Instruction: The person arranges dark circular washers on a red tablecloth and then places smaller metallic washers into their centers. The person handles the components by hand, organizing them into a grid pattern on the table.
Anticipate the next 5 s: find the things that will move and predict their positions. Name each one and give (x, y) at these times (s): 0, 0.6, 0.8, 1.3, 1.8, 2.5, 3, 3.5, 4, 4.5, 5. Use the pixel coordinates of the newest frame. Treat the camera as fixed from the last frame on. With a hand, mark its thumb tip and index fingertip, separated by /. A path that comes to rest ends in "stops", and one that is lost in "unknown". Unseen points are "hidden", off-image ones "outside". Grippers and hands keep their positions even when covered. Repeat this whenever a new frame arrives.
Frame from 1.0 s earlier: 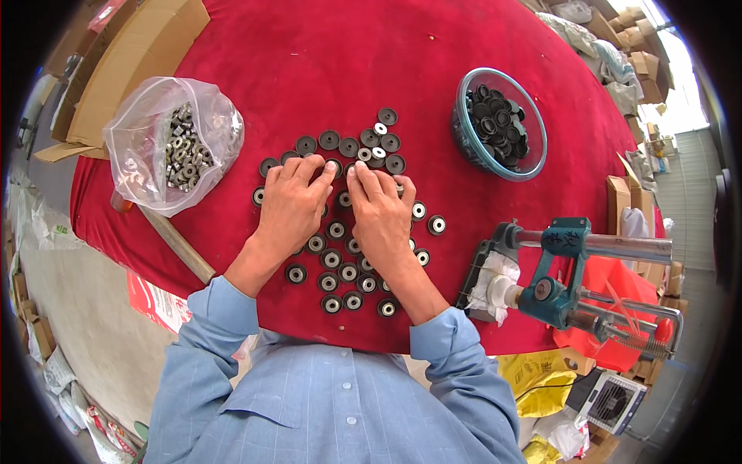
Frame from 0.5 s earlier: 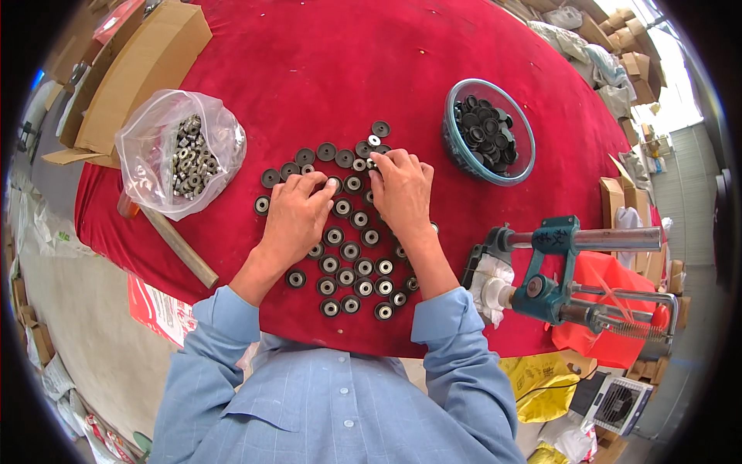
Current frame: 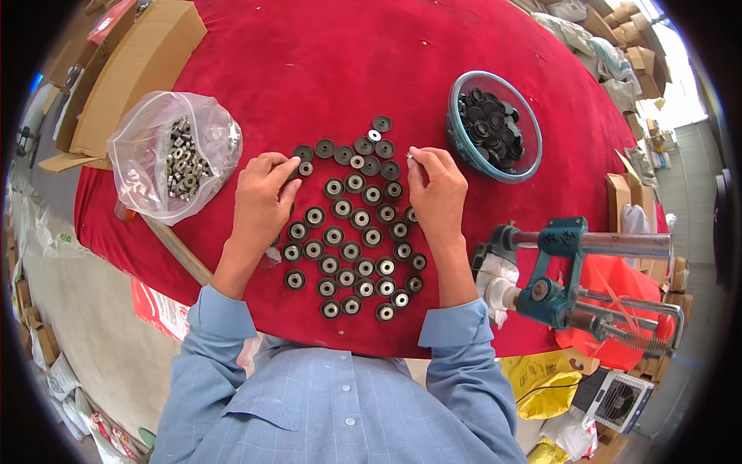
small metal washer: (409, 155) (389, 166) (389, 170) hidden hidden hidden hidden hidden (396, 175) hidden hidden
small metal washer: (357, 161) (357, 161) (357, 161) (357, 161) (357, 160) (371, 163) (373, 163) (374, 168) (374, 168) (374, 168) hidden
small metal washer: (374, 136) (374, 136) (374, 136) (374, 136) (374, 136) (374, 136) (374, 136) (376, 137) (394, 140) (387, 151) hidden
small metal washer: (305, 168) (269, 166) (255, 175) (265, 175) hidden hidden hidden hidden hidden hidden (268, 174)
left hand: (293, 183)/(295, 159) (269, 175)/(266, 153) (258, 184)/(253, 165) (270, 187)/(268, 174) (270, 201)/(267, 175) (271, 204)/(268, 177) (271, 204)/(268, 175) (271, 205)/(268, 177) (271, 206)/(268, 177) (272, 205)/(268, 177) (273, 200)/(266, 175)
right hand: (410, 162)/(412, 153) (392, 182)/(388, 166) (397, 197)/(391, 172) (384, 178)/(379, 157) (357, 163)/(358, 152) (377, 181)/(374, 164) (385, 191)/(374, 164) (380, 142)/(380, 129) (396, 145)/(400, 137) (395, 177)/(388, 153) (364, 166)/(364, 158)

